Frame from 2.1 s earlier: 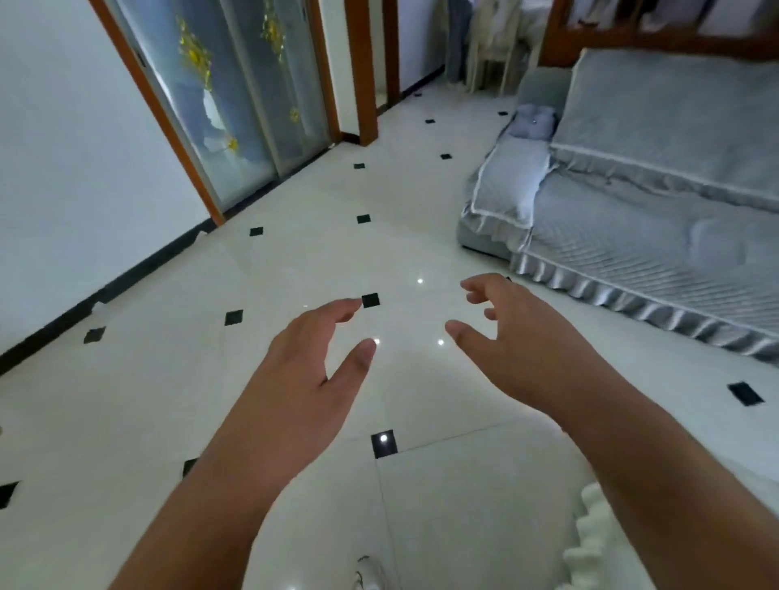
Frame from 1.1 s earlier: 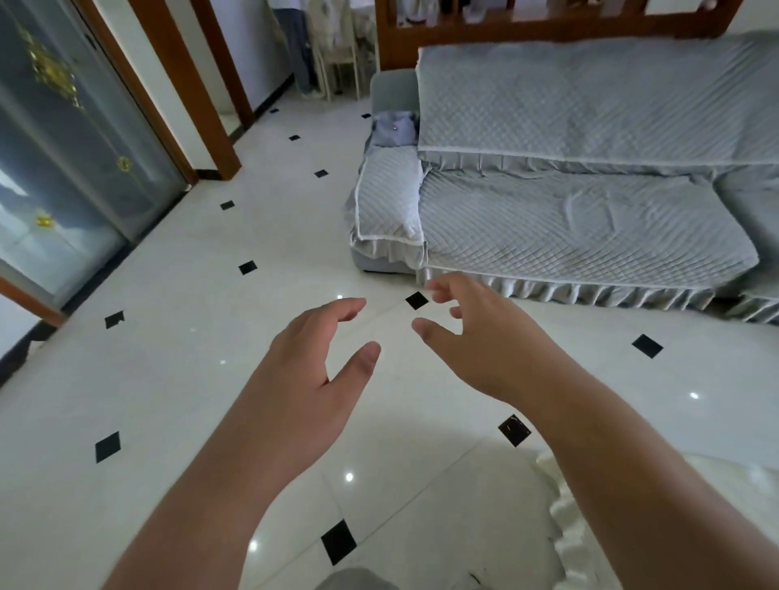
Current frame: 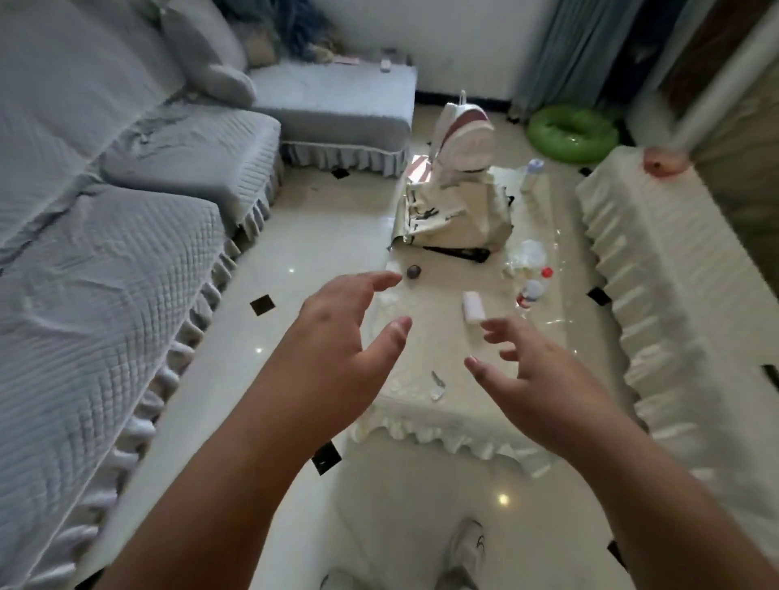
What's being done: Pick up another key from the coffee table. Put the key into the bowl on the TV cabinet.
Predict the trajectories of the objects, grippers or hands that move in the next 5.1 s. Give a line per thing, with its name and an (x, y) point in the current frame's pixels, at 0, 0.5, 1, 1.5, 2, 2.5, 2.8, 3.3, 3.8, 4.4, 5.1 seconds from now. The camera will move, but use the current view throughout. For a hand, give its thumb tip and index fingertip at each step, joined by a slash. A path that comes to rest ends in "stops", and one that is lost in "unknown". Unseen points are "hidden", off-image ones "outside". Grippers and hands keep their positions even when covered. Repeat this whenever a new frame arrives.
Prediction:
metal key with white tag: (438, 386) (438, 386) (438, 386) (438, 386) (441, 383) (438, 389) (443, 382) (475, 339) (565, 218) (579, 172) outside
left hand: (410, 321)/(404, 270) (482, 277)/(480, 241) (470, 223)/(464, 203) (451, 266)/(450, 253) (446, 298)/(448, 287) (443, 296)/(444, 285) (444, 300)/(445, 288) (476, 268)/(477, 252) (551, 153)/(557, 116) (536, 113)/(566, 69) outside
right hand: (466, 358)/(478, 318) (491, 303)/(500, 283) (485, 246)/(490, 231) (461, 317)/(468, 313) (439, 380)/(448, 379) (442, 388)/(449, 386) (450, 381)/(451, 383) (481, 325)/(480, 326) (564, 192)/(570, 195) (610, 154)/(622, 154) outside

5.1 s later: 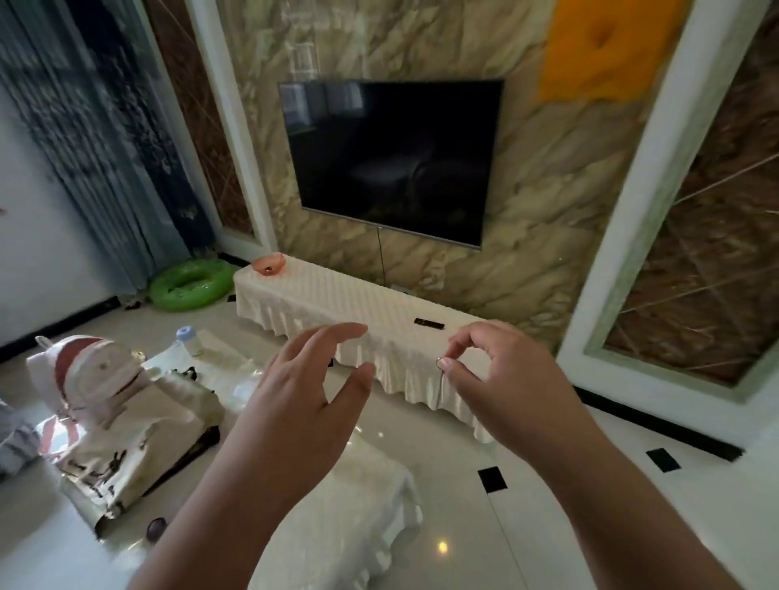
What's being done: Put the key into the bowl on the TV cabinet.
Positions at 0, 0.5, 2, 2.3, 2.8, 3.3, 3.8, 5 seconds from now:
metal key with white tag: (441, 382) (603, 335) (568, 217) (527, 183) (448, 181) (373, 175) (339, 161) (246, 177)
left hand: (371, 368)/(370, 327) (547, 317)/(533, 285) (542, 202)/(540, 193) (504, 183)/(496, 176) (424, 197)/(414, 192) (354, 186)/(344, 181) (324, 174)/(315, 170) (230, 181)/(224, 178)
right hand: (446, 360)/(450, 363) (594, 313)/(590, 321) (570, 213)/(572, 215) (517, 188)/(519, 189) (435, 192)/(434, 192) (367, 185)/(368, 185) (330, 171)/(331, 172) (248, 186)/(249, 185)

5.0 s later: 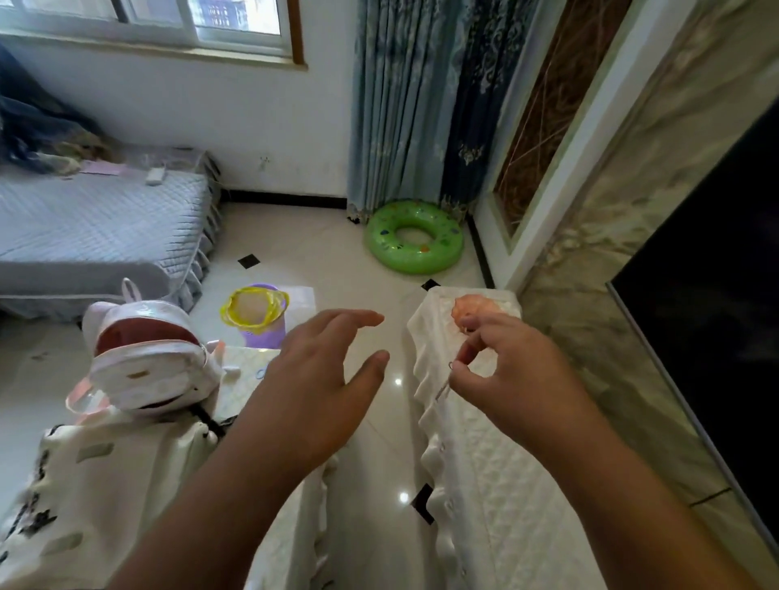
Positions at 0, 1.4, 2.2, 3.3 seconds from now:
metal key with white tag: (443, 387) (491, 130) (567, 141) hidden
left hand: (386, 354)/(386, 316) (488, 124)/(487, 112) (566, 127)/(582, 129) (539, 174)/(549, 176)
right hand: (450, 369)/(457, 370) (495, 124)/(498, 125) (575, 139)/(577, 140) (543, 201)/(542, 201)

